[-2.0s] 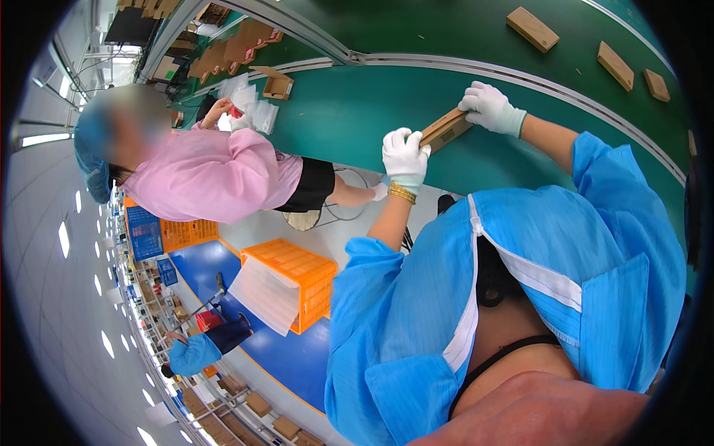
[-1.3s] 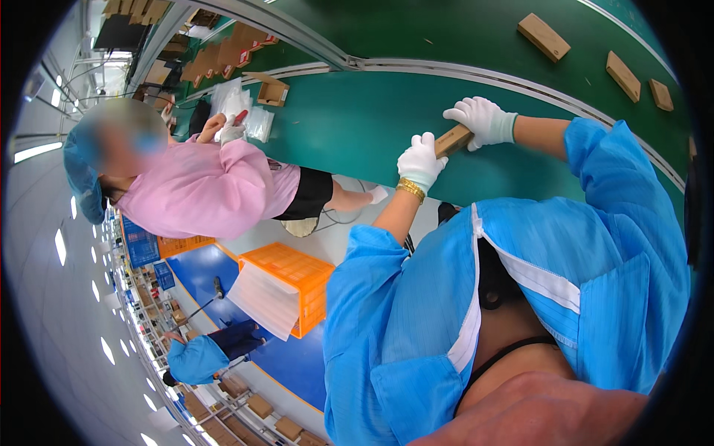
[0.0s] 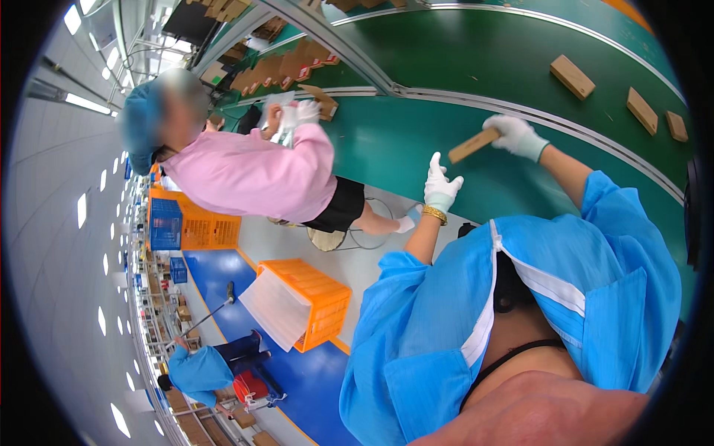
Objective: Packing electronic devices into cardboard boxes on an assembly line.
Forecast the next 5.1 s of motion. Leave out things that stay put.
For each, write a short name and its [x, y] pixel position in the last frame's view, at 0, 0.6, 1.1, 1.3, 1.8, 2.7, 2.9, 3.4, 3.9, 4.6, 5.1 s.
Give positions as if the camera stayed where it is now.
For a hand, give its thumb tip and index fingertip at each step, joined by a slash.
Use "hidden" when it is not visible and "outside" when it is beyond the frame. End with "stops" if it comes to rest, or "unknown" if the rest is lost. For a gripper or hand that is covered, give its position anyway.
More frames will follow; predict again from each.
brown cardboard box: [474, 144] [557, 72] stops
brown cardboard box: [325, 106] [325, 106] [325, 106] [416, 155] [445, 132] [470, 157] [466, 153] [469, 153] [471, 157] [477, 157] [474, 150]
left hand: [460, 180]/[436, 154] [459, 188]/[447, 174] [462, 194]/[448, 176] [427, 182]/[415, 178] [453, 175]/[452, 168] [442, 154]/[450, 147] [454, 157]/[450, 148] [455, 153]/[449, 148] [444, 156]/[443, 149] [457, 169]/[452, 156] [467, 171]/[457, 150]
right hand: [498, 144]/[490, 130] [481, 185]/[469, 161] [450, 159]/[453, 119] [436, 177]/[444, 132] [463, 123]/[466, 118] [490, 165]/[482, 140] [485, 160]/[485, 145] [494, 135]/[493, 136] [496, 138]/[493, 139] [505, 152]/[498, 142] [494, 149]/[483, 133]

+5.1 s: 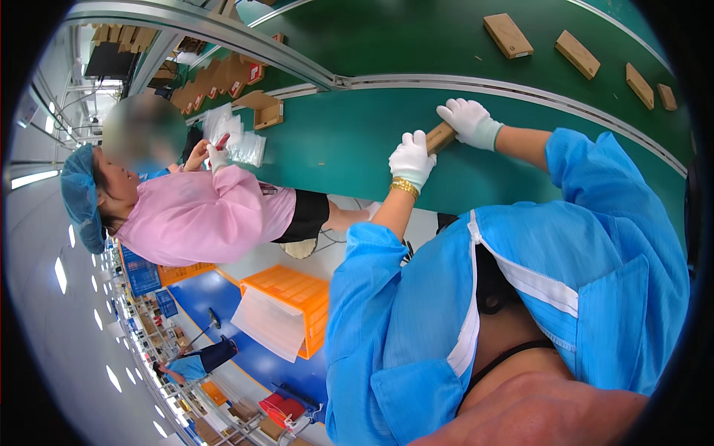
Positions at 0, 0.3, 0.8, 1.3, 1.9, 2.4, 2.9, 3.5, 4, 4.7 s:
brown cardboard box: [440, 137] [439, 133] [450, 55] [460, 35] [470, 30] [489, 31] stops
brown cardboard box: [266, 111] [266, 111] [266, 111] [266, 111] [266, 111] [266, 111] [266, 111] [266, 111] [369, 123] [484, 111]
clear plastic bag: hidden hidden hidden hidden hidden outside [376, 126] [442, 160] stops
left hand: [434, 157]/[419, 137] [431, 156]/[398, 125] [425, 173]/[398, 153] [426, 165]/[408, 148] [428, 165]/[409, 151] outside [404, 148]/[395, 148] [386, 176]/[377, 170] [342, 152]/[333, 152] [463, 116]/[462, 107]
right hand: [460, 129]/[445, 114] [467, 125]/[456, 114] [477, 51]/[464, 34] [472, 73]/[470, 49] [448, 39]/[449, 11] [475, 131]/[472, 115] [482, 131]/[477, 118] [423, 118]/[422, 97] [377, 108]/[380, 102] [503, 124]/[500, 102]

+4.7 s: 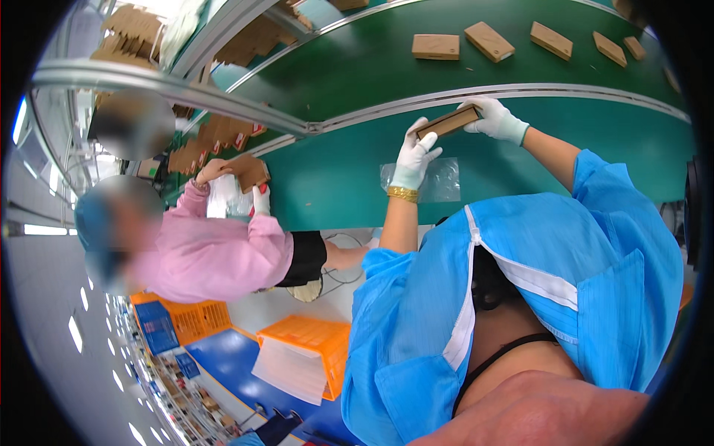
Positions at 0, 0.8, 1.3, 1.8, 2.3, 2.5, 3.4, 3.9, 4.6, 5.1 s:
brown cardboard box: [448, 122] [462, 125] [459, 127] [463, 128] [461, 133] [463, 132] hidden hidden [451, 36] [451, 36]
brown cardboard box: hidden hidden [258, 106] [258, 106] [258, 106] [258, 106] [258, 106] [286, 57] [386, 121] [349, 154]
red and black handheld device: hidden hidden [268, 105] [268, 105] [268, 105] [268, 105] [268, 105] hidden hidden [423, 121]
left hand: [428, 131]/[426, 123] [446, 124]/[438, 119] [432, 125]/[432, 120] [444, 137]/[436, 119] [450, 147]/[436, 122] [455, 146]/[428, 109] [389, 185]/[367, 178] [391, 180]/[365, 172] [392, 134]/[380, 118] [355, 159]/[331, 168]
right hand: [469, 128]/[460, 108] [489, 113]/[486, 110] [490, 112]/[484, 111] [491, 122]/[487, 111] [483, 129]/[466, 108] [484, 129]/[471, 114] [288, 97]/[272, 93] [322, 56]/[312, 53] [401, 132]/[393, 115] [429, 122]/[421, 118]

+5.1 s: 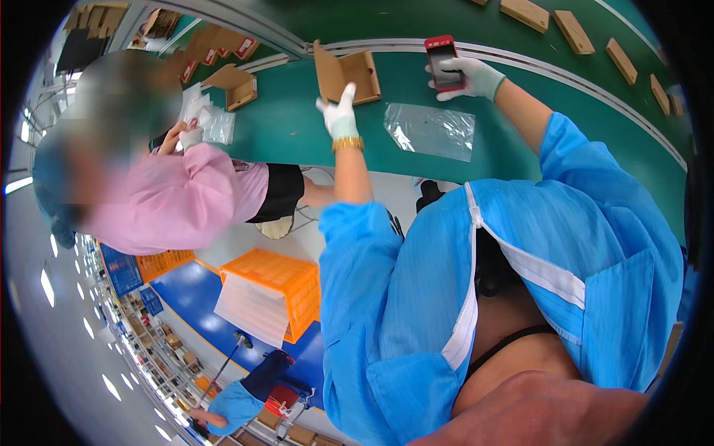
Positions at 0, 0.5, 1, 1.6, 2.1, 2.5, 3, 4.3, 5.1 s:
brown cardboard box: [350, 78] [359, 77] [359, 77] [359, 77] [359, 77] [359, 77] [359, 77] [359, 77] [368, 84]
clear plastic bag: [430, 130] [430, 127] [426, 124] [431, 86] [414, 82] [411, 91] [472, 101] [402, 92] [395, 90]
red and black handheld device: [444, 64] [519, 108] [503, 145] [477, 116] [467, 111] [475, 108] [495, 102] [400, 97] [392, 92]
left hand: [354, 85]/[323, 91] [468, 139]/[463, 141] [468, 131]/[465, 135] [476, 122]/[455, 114] [446, 97]/[439, 100] [461, 88]/[454, 89] [476, 83]/[475, 86] [382, 98]/[360, 105] [361, 95]/[361, 96]
right hand: [446, 68]/[436, 61] [524, 127]/[512, 105] [513, 149]/[508, 137] [490, 130]/[482, 102] [479, 123]/[473, 101] [481, 112]/[473, 80] [488, 92]/[486, 64] [404, 88]/[406, 93] [395, 83]/[399, 83]

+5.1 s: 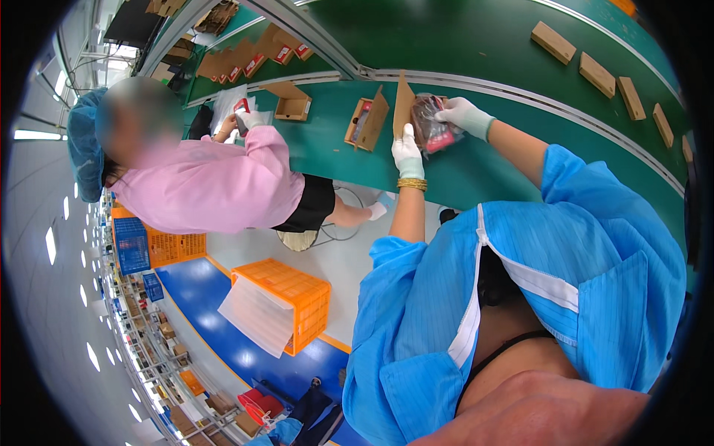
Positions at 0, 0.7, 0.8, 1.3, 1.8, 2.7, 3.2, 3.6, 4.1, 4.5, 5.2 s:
brown cardboard box: [413, 114] [426, 124] [426, 124] [425, 118] [424, 117] [449, 147] [472, 144] [476, 145] [483, 145] [492, 150] [502, 143]
clear plastic bag: [435, 123] [472, 162] [472, 161] [446, 144] [433, 121] [453, 154] hidden hidden hidden hidden hidden
red and black handheld device: [435, 124] [469, 164] [469, 164] [446, 145] [433, 122] [452, 156] hidden hidden hidden hidden hidden
left hand: [404, 123]/[404, 124] [475, 177]/[472, 158] [474, 177]/[471, 158] [418, 138]/[413, 149] [411, 131]/[416, 138] [436, 150]/[429, 138] [460, 153]/[447, 134] [452, 145]/[443, 134] [449, 142]/[441, 134] [437, 144]/[436, 138] [455, 163]/[444, 144]
right hand: [437, 115]/[440, 116] [460, 127]/[458, 123] [462, 126]/[459, 124] [441, 127]/[443, 139] [434, 113]/[441, 104] [479, 171]/[457, 146] [483, 146]/[479, 130] [491, 115]/[489, 115] [493, 123]/[491, 121] [493, 121]/[487, 120] [495, 136]/[484, 121]

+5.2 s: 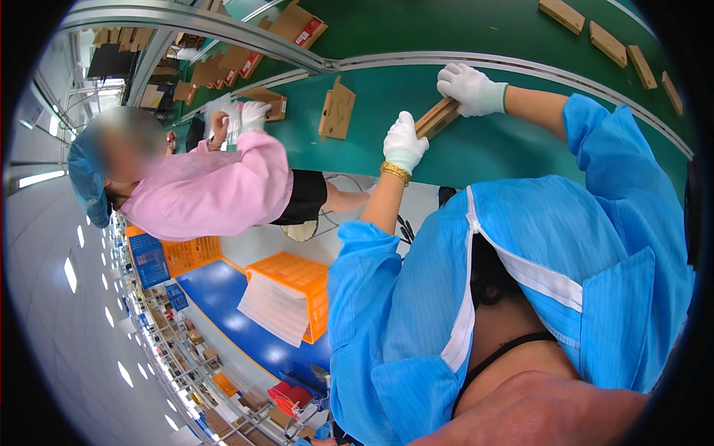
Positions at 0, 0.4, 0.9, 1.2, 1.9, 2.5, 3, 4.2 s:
brown cardboard box: [437, 117] [433, 117] [518, 40] stops
brown cardboard box: [336, 111] [336, 111] [409, 122] [448, 120] [462, 109] [462, 110] [461, 111] [461, 24]
left hand: [425, 139]/[411, 122] [431, 139]/[399, 102] [412, 103]/[407, 108] [411, 120]/[392, 107] [448, 116]/[439, 107] [431, 112]/[421, 103] [435, 118]/[433, 111] [433, 103]/[397, 119]
right hand: [463, 106]/[448, 92] [460, 111]/[448, 96] [422, 146]/[414, 105] [462, 97]/[458, 90] [487, 108]/[479, 86] [492, 94]/[488, 93] [492, 93]/[485, 92] [495, 39]/[477, 8]

